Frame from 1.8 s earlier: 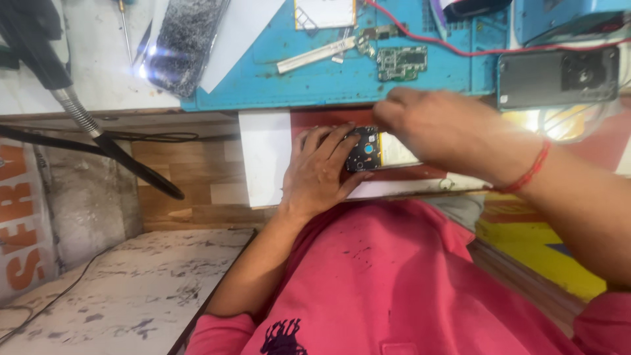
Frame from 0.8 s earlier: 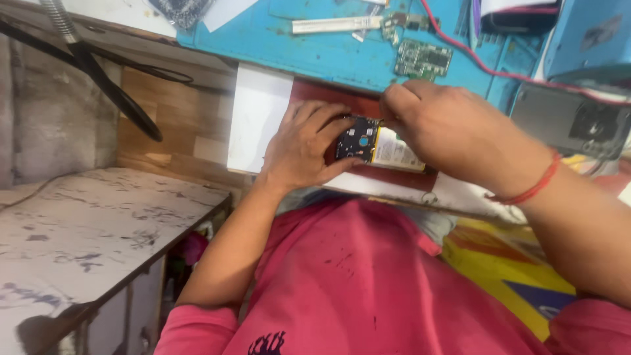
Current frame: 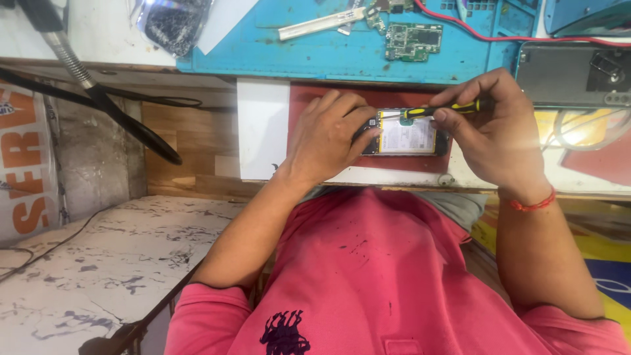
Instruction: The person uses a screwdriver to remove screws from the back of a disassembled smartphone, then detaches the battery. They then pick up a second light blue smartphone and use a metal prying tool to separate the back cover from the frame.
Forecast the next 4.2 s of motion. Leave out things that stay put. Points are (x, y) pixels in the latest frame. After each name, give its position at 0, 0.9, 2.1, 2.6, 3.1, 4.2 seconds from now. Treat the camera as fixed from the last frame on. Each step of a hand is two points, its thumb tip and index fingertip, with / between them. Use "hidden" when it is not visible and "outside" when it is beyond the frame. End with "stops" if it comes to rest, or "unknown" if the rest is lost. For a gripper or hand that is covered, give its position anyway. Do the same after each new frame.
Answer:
yellow and black screwdriver: (439, 110) (592, 161) (419, 105) (388, 92) (395, 84) (400, 102)
left hand: (375, 132)/(372, 117) (414, 113)/(416, 89) (368, 158)/(342, 105) (365, 156)/(340, 104) (362, 156)/(339, 105) (374, 125)/(365, 109)
right hand: (439, 110)/(465, 100) (590, 152)/outside (401, 111)/(410, 86) (398, 108)/(395, 91) (385, 100)/(395, 80) (398, 114)/(400, 93)

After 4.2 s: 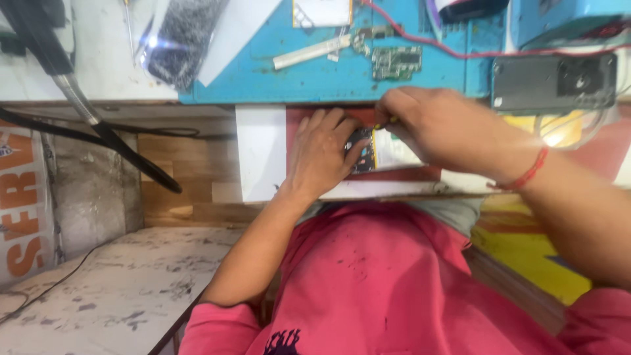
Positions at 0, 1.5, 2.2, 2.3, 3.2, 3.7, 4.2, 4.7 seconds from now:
yellow and black screwdriver: (388, 121) (384, 123) (353, 127) (343, 133) (338, 124) (341, 121) (345, 123) (347, 129)
left hand: (366, 143)/(357, 129) (356, 174)/(340, 146) (355, 172)/(336, 144) (355, 170)/(336, 143) (352, 174)/(334, 146) (352, 174)/(334, 145) (355, 173)/(336, 143) (351, 148)/(338, 128)
right hand: (387, 133)/(387, 114) (378, 129)/(411, 118) (349, 135)/(360, 126) (346, 146)/(349, 142) (364, 128)/(350, 118) (362, 124)/(348, 114) (356, 121)/(342, 110) (356, 132)/(350, 120)

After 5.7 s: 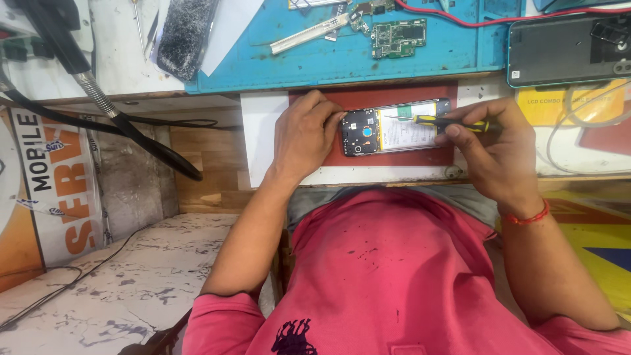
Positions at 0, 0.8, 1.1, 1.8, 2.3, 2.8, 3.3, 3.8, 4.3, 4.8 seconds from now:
yellow and black screwdriver: (446, 122) (551, 158) (466, 142) (416, 132) (379, 129) (377, 113) (379, 115) (381, 116) (376, 110) (397, 111)
left hand: (342, 114)/(338, 113) (517, 73)/(535, 37) (363, 153)/(348, 105) (357, 150)/(346, 123) stops
right hand: (453, 125)/(468, 116) (554, 163)/(577, 176) (461, 145)/(482, 152) (413, 136)/(422, 138) (402, 130)/(401, 116) (387, 115)/(396, 95) (385, 121)/(408, 92) (386, 125)/(391, 101) (379, 116)/(386, 96) (408, 116)/(408, 104)

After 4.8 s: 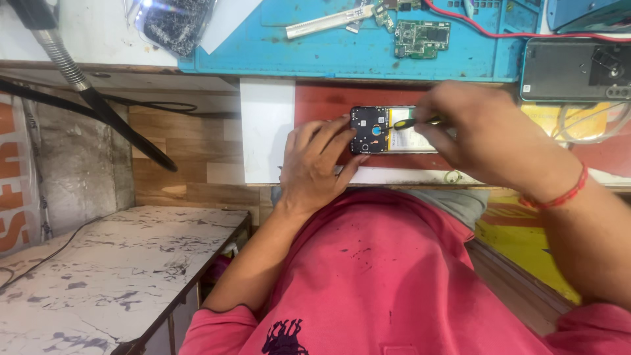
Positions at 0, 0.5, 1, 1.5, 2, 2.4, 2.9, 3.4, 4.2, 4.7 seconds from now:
yellow and black screwdriver: (414, 122) (438, 134) (437, 136) (436, 136) (591, 155) (585, 177) (421, 110) (400, 113) (385, 114) (368, 110)
left hand: (363, 156)/(352, 130) (379, 151)/(385, 122) (381, 154)/(385, 120) (381, 150)/(383, 125) (513, 111)/(531, 99) (463, 116)/(479, 91) (359, 159)/(346, 134) stops
right hand: (425, 128)/(427, 116) (445, 137)/(459, 131) (443, 138)/(459, 132) (445, 138)/(460, 131) (588, 167)/(596, 164) (592, 178)/outside (408, 115)/(459, 107) (391, 119)/(430, 106) (380, 122)/(386, 96) (376, 106)/(386, 89)

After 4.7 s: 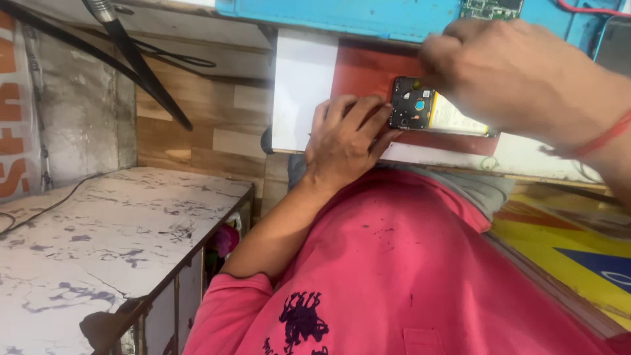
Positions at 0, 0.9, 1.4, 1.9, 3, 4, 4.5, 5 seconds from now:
yellow and black screwdriver: (424, 82) (424, 86) (464, 94) (463, 81) hidden hidden (479, 68) (492, 102)
left hand: (397, 134)/(390, 108) (397, 132)/(391, 107) (406, 118)/(399, 87) (410, 115)/(400, 88) (410, 111)/(401, 84) (414, 106)/(405, 82) (409, 88)/(404, 73) (414, 129)/(416, 56)
right hand: (435, 78)/(449, 60) (449, 97)/(436, 77) (468, 97)/(487, 87) (468, 85)/(486, 75) (455, 69)/(441, 36) (452, 67)/(440, 49) (490, 71)/(506, 61) (494, 104)/(509, 99)

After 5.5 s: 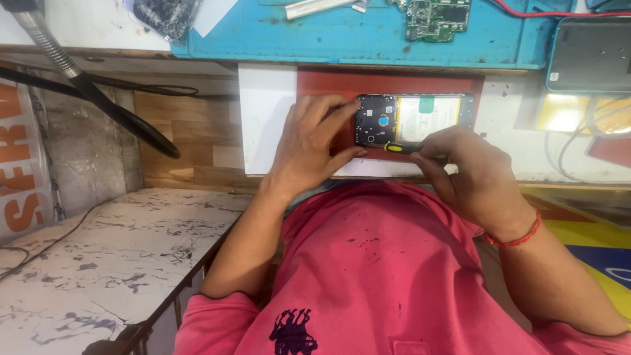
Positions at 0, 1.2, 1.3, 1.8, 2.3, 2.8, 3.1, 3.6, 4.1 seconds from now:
yellow and black screwdriver: (414, 150) hidden hidden hidden hidden hidden hidden (372, 141) (436, 148)
left hand: (360, 155)/(357, 102) (352, 155)/(349, 129) (352, 158)/(349, 139) (367, 148)/(363, 114) (362, 166)/(363, 142) (371, 186)/(387, 150) (369, 178)/(375, 139) (365, 149)/(350, 130) (358, 150)/(357, 138)
right hand: (416, 158)/(427, 149) (370, 150)/(381, 138) (350, 159)/(350, 144) (298, 214)/(300, 131) (296, 215)/(305, 115) (306, 208)/(318, 106) (306, 214)/(314, 109) (382, 152)/(386, 132) (435, 147)/(450, 139)

